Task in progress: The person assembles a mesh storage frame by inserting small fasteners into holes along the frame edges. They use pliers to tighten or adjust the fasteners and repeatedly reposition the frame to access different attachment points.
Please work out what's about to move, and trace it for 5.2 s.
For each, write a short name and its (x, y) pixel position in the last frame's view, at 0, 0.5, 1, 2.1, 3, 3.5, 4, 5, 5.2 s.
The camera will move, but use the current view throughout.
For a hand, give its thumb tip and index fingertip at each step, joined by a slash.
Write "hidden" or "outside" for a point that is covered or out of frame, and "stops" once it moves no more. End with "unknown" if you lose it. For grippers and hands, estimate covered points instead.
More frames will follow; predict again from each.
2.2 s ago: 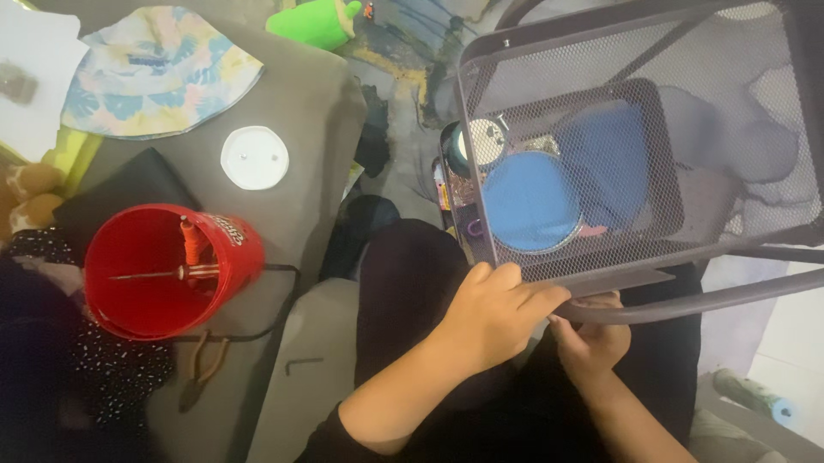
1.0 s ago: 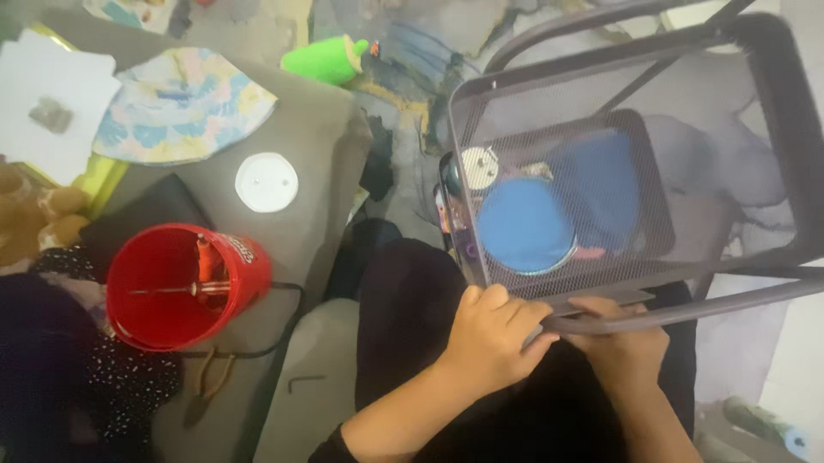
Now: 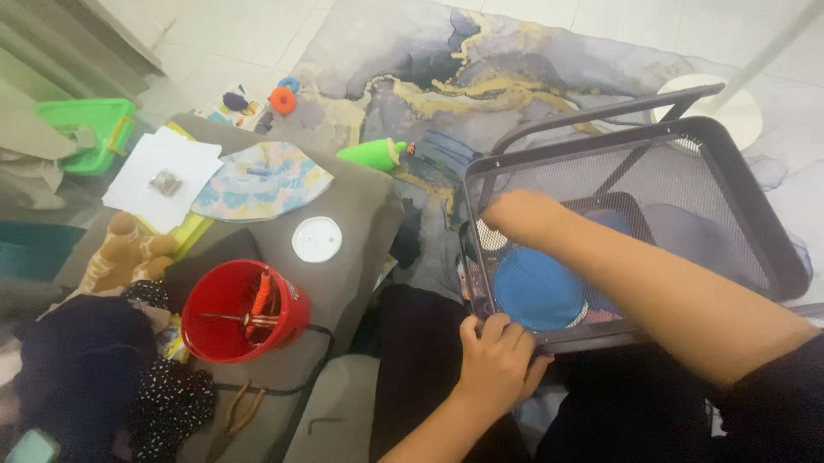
dark mesh storage cart: (628, 231) (620, 226) (607, 228) (606, 225) (604, 224) (612, 228) (621, 223) (624, 230) (626, 231)
right hand: (498, 228)/(497, 228) (555, 336)/(546, 335) (545, 337)/(538, 331) (542, 332)/(557, 333) (541, 328)/(551, 336) (535, 336)/(558, 341) (550, 336)/(550, 342) (542, 343)/(550, 344) (537, 344)/(536, 346)

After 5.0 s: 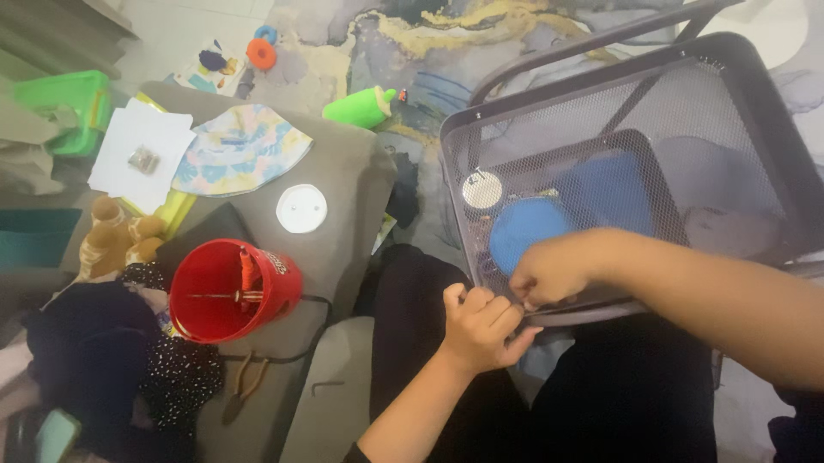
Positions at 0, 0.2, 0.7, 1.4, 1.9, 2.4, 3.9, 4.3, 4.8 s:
dark mesh storage cart: (618, 180) (621, 180) (620, 177) (621, 181) (609, 181) (604, 178) (586, 190) stops
small silver screw: (479, 176) (479, 176) (479, 176) (479, 176) hidden hidden (363, 263) (368, 278) (374, 294)
left hand: (537, 327)/(514, 317) (537, 327)/(514, 317) (537, 326)/(513, 317) (540, 327)/(519, 314) (535, 327)/(513, 317) (531, 340)/(517, 308) (339, 290)/(348, 289) (359, 317)/(356, 320) (372, 317)/(366, 320)
right hand: (533, 308)/(542, 308) (528, 309)/(529, 310) (531, 304)/(538, 305) (509, 225)/(492, 204) (482, 189)/(464, 177) (494, 181)/(485, 173) (384, 271)/(381, 261) (329, 205)/(332, 197) (334, 213)/(328, 206)

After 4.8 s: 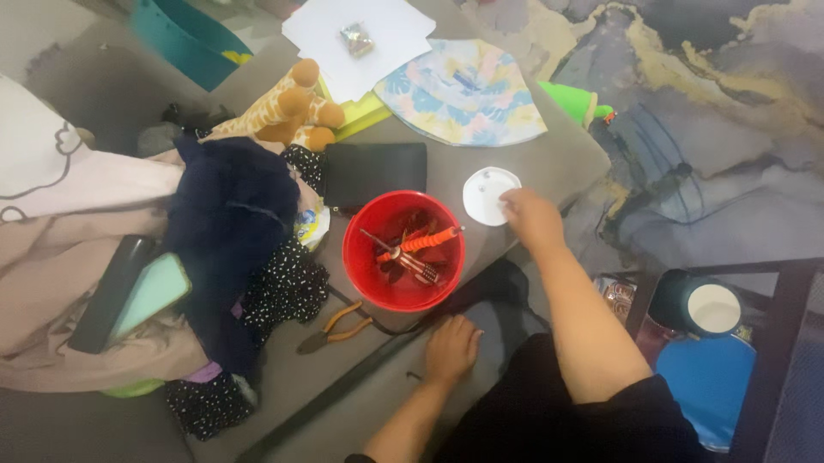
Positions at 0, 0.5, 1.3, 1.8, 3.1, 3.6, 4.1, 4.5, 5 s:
dark mesh storage cart: (760, 367) (760, 367) (760, 367) (744, 331) (747, 346) (757, 356) (756, 353) (756, 344) (733, 339)
small silver screw: (482, 306) (472, 318) outside outside outside outside outside outside outside
left hand: (480, 332)/(471, 330) (469, 324)/(466, 318) outside outside outside outside outside outside outside
right hand: (506, 211)/(504, 199) (529, 215)/(528, 206) outside outside outside outside outside outside outside

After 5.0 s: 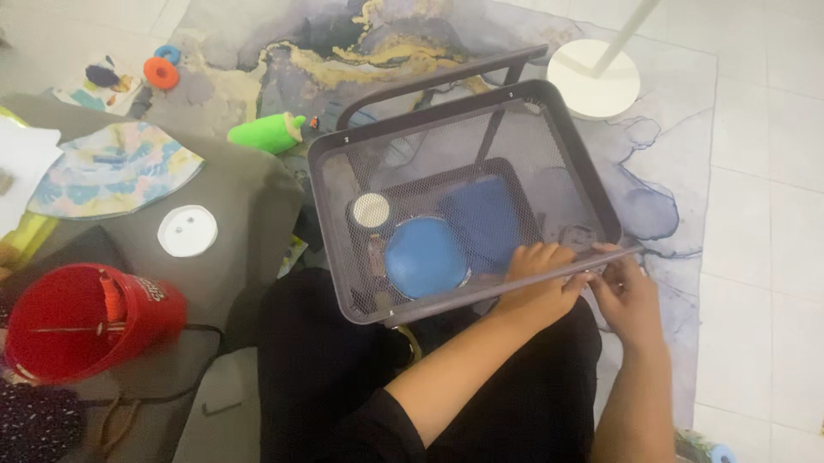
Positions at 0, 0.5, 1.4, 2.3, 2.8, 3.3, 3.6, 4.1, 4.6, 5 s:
dark mesh storage cart: (463, 206) (463, 211) (487, 189) (490, 188) (484, 189) (483, 192) (484, 190) (489, 178) (499, 169) (507, 164)
small silver screw: (587, 275) hidden hidden hidden hidden hidden hidden hidden (548, 284) (544, 285)
left hand: (590, 280)/(572, 268) (574, 298)/(561, 286) (544, 287)/(547, 267) (536, 301)/(535, 279) (537, 302)/(534, 281) (536, 301)/(536, 270) (537, 300)/(536, 272) (541, 303)/(536, 291) (549, 299)/(543, 283) (541, 301)/(540, 285)
right hand: (590, 276)/(604, 247) (577, 296)/(595, 276) (540, 289)/(560, 275) (546, 275)/(549, 265) (543, 277)/(545, 266) (543, 278)/(552, 270) (543, 278)/(550, 269) (546, 284)/(550, 266) (554, 279)/(556, 258) (552, 282)/(547, 273)

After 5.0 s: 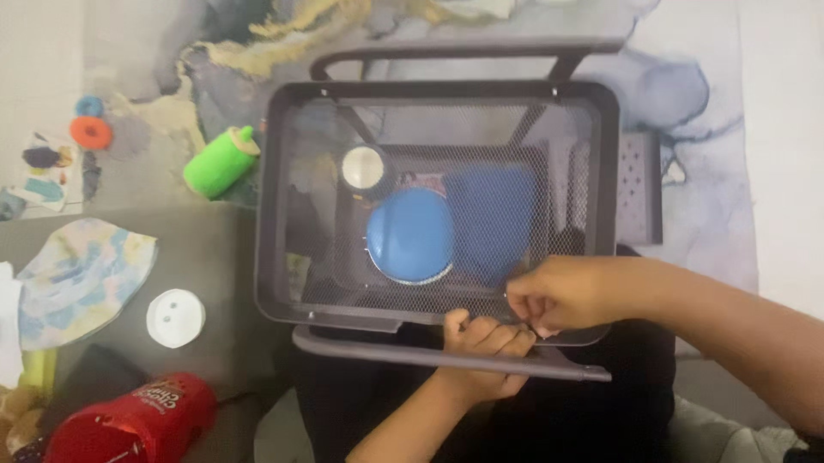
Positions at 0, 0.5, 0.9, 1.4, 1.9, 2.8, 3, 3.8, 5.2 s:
dark mesh storage cart: (438, 212) (425, 230) (426, 229) (428, 221) (427, 182) (432, 166) (433, 165) (431, 162) (460, 126)
left hand: (535, 354)/(528, 336) (530, 352)/(521, 337) (532, 355)/(522, 337) (533, 351)/(523, 336) (538, 355)/(526, 340) (536, 353)/(522, 332) (535, 348)/(520, 329) (536, 353)/(520, 333) (518, 393)/(506, 350)
right hand: (541, 331)/(532, 320) (536, 335)/(538, 333) (537, 335)/(540, 336) (534, 325)/(544, 331) (538, 330)/(545, 323) (533, 314)/(534, 304) (530, 315)/(528, 308) (535, 328)/(537, 318) (574, 231)/(571, 212)

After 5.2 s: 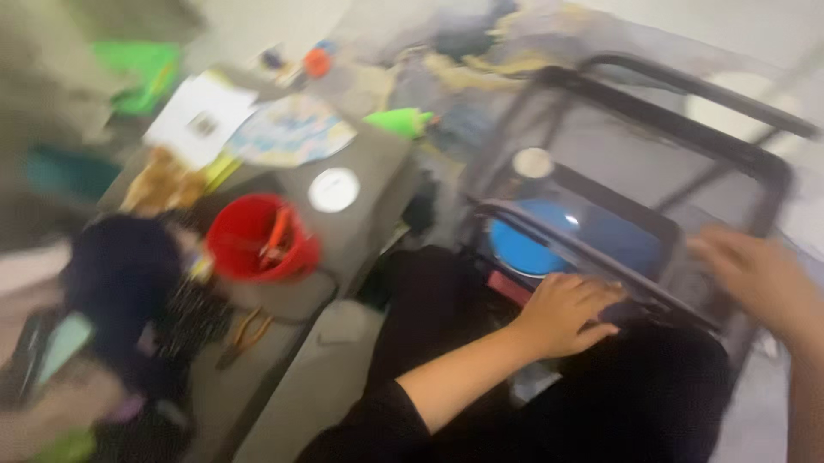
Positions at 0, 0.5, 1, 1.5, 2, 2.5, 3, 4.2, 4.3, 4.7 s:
dark mesh storage cart: (618, 206) (618, 206) (618, 206) (618, 206) (596, 203) (582, 202) (606, 214) (618, 200) stops
orange-handled pliers: (243, 337) (243, 337) (246, 337) (318, 325) (500, 233) (464, 172) (466, 158) (525, 358) (525, 358) (555, 357)
small black hex key: (332, 342) (354, 329) (379, 313) (408, 296) hidden hidden hidden (503, 323) (503, 321) (503, 275)
left hand: (614, 333)/(621, 294) (328, 320)/(317, 309) (275, 344)/(253, 330) (345, 331)/(338, 327) (507, 245)/(478, 200) (463, 171)/(471, 157) (471, 161)/(467, 132) (505, 318)/(520, 314) (507, 316)/(519, 312) (508, 264)/(508, 259)
right hand: (702, 252)/(700, 246) (470, 291)/(471, 286) (344, 354)/(342, 343) (412, 302)/(413, 297) (678, 286)/(670, 275) (566, 294)/(567, 288) (554, 287)/(548, 287) (516, 317)/(504, 327) (519, 316)/(501, 327) (588, 321)/(539, 332)

